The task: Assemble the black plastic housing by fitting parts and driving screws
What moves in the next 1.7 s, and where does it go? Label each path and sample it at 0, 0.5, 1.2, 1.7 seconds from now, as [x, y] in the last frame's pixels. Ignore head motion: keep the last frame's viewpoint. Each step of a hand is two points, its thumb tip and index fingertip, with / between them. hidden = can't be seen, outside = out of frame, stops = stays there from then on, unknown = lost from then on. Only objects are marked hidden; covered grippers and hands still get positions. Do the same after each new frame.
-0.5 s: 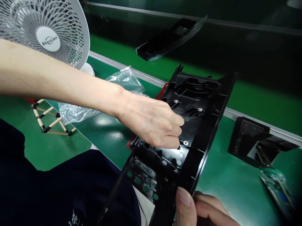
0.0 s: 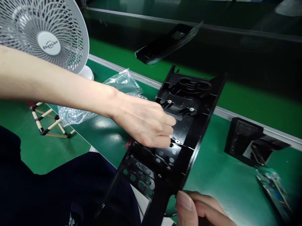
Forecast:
black plastic housing: [166, 146] [126, 126] [112, 124] [115, 117]
black plastic housing: hidden [173, 126] [167, 121] [170, 117]
left hand: [160, 131]/[143, 130] [124, 107]/[125, 109] [107, 110]/[112, 112] [108, 110]/[113, 111]

